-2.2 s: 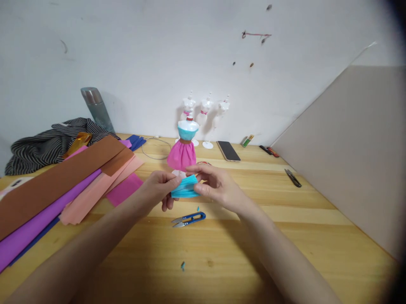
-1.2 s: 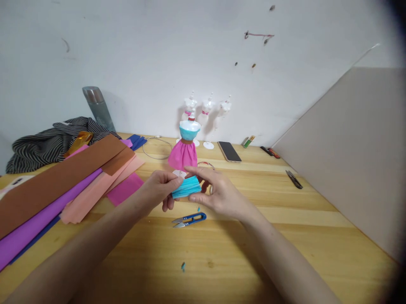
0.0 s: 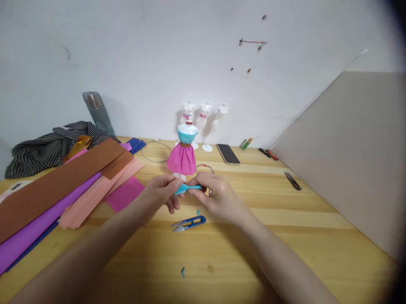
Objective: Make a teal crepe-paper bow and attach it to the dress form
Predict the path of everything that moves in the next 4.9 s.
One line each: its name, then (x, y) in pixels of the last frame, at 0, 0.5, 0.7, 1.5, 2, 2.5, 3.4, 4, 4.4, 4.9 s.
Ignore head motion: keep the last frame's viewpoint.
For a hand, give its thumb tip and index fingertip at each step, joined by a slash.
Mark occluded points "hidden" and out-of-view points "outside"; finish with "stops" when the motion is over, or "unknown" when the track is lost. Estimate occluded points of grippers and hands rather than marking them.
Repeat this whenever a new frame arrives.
left hand: (189, 179)/(183, 195) (183, 182)/(186, 192) (185, 186)/(181, 202) (188, 189)/(190, 197) (184, 191)/(186, 192) (183, 190)/(185, 194) (183, 181)/(177, 198) (181, 179)/(173, 199) stops

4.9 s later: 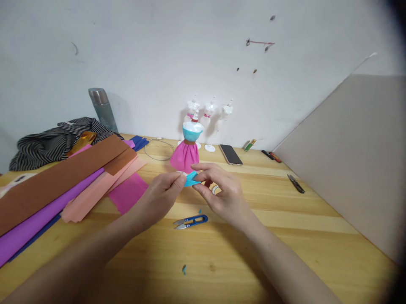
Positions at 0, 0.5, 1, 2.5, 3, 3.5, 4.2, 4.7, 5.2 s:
left hand: (185, 176)/(176, 196) (186, 177)/(176, 195) (187, 181)/(177, 199) (187, 186)/(192, 192) (186, 187)/(189, 171) (181, 189)/(187, 188) (182, 185)/(191, 183) (181, 182)/(191, 185) (190, 185)/(188, 195)

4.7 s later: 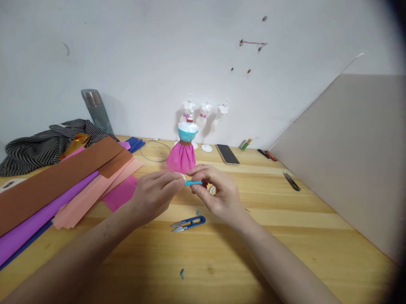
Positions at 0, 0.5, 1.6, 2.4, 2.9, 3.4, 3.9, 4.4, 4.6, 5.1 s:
pleated teal crepe paper piece: (190, 182) (192, 186) (192, 191) (195, 192) (200, 192) (196, 191) (185, 176) (191, 190) (189, 188) (192, 190)
white tape roll: (218, 193) hidden (221, 198) (216, 190) (220, 182) (214, 183) (214, 182) (218, 180) (221, 178) (224, 178)
left hand: (176, 184)/(186, 187) (186, 187)/(184, 197) (198, 193)/(192, 201) (197, 196)/(191, 202) (201, 198)/(197, 205) (199, 197)/(192, 206) (187, 182)/(183, 190) (184, 189)/(184, 195) (183, 187)/(180, 193) (187, 193)/(187, 202)
right hand: (193, 184)/(191, 185) (195, 185)/(195, 190) (217, 204)/(217, 205) (220, 202)/(220, 203) (214, 197)/(216, 202) (210, 200)/(210, 205) (215, 196)/(221, 200) (216, 195)/(223, 202) (216, 195)/(223, 205) (220, 193)/(230, 202)

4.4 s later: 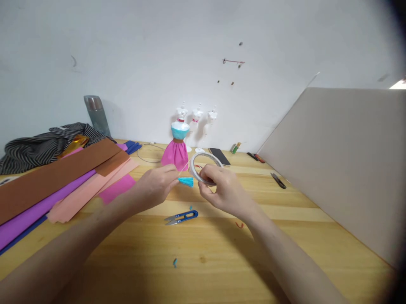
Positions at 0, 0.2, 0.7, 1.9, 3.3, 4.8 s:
pleated teal crepe paper piece: (183, 181) (181, 180) (183, 177) (179, 190) (184, 190) (183, 187)
white tape roll: (206, 169) (208, 167) (211, 166) (204, 168) (205, 200) (205, 200)
left hand: (177, 179)/(176, 186) (176, 178)/(174, 185) (178, 179)/(179, 189) (174, 191)/(166, 200) (182, 192)/(177, 202) (187, 175)/(183, 193)
right hand: (204, 182)/(210, 187) (204, 182)/(209, 189) (207, 179)/(215, 185) (213, 185)/(210, 196) (198, 189)/(191, 177) (190, 187)/(186, 187)

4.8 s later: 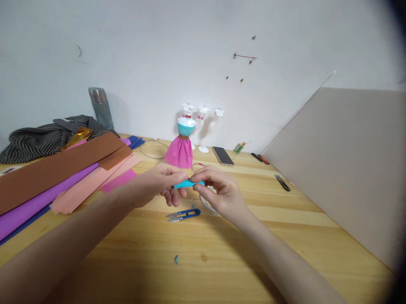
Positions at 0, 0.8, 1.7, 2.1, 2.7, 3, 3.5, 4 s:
left hand: (193, 172)/(188, 190) (197, 177)/(186, 191) (196, 175)/(188, 190) (198, 176)/(189, 190) (192, 167)/(194, 170) (189, 168)/(191, 166) (186, 183)/(188, 181) (188, 184)/(189, 184)
right hand: (195, 184)/(192, 184) (196, 186)/(191, 190) (196, 184)/(192, 188) (196, 183)/(188, 177) (196, 182)/(188, 174) (198, 181)/(190, 165) stops

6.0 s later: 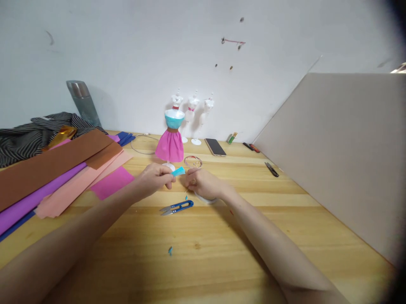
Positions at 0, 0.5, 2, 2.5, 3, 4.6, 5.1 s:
pleated teal crepe paper piece: (176, 172) (175, 172) (182, 190) (177, 190) (172, 191) (182, 182) (179, 179)
white tape roll: (206, 193) (207, 191) (202, 164) (195, 167) (190, 167) (200, 187) hidden
left hand: (174, 177)/(171, 187) (174, 175)/(176, 182) (179, 195)/(182, 204) unknown
right hand: (192, 185)/(191, 190) (194, 189)/(190, 177) (203, 182)/(176, 164) (194, 186)/(168, 174) (189, 183)/(164, 173) (185, 183)/(181, 177) (188, 179)/(185, 185)

